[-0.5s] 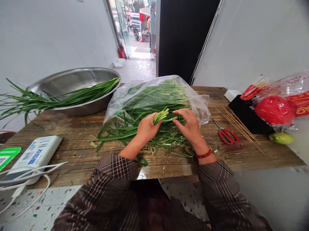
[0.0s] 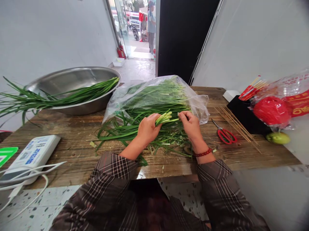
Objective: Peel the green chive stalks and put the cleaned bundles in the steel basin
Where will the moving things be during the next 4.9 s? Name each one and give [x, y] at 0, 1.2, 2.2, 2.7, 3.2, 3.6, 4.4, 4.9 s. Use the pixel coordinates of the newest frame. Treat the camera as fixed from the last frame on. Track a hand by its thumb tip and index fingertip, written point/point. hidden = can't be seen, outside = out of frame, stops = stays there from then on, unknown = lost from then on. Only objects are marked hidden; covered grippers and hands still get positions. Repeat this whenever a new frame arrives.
bunch of green chive stalks: [158, 120] [154, 116] [153, 117] [154, 118] [157, 120] [154, 117] [159, 120] [158, 120]
single green chive stalk: hidden hidden [177, 111] [165, 120] [168, 120] stops
left hand: [161, 122]/[161, 121] [159, 116]/[158, 119] [160, 117]/[159, 118] [159, 118]/[161, 115] [161, 120]/[160, 121] [160, 117]/[157, 121] [162, 123]/[159, 126] [162, 122]/[159, 125]
right hand: [180, 114]/[178, 116] [197, 103]/[193, 101] [184, 113]/[183, 113] [172, 120]/[170, 121] [173, 118]/[172, 119] [185, 109]/[182, 111] [180, 112]/[178, 115] [177, 115]/[175, 118]

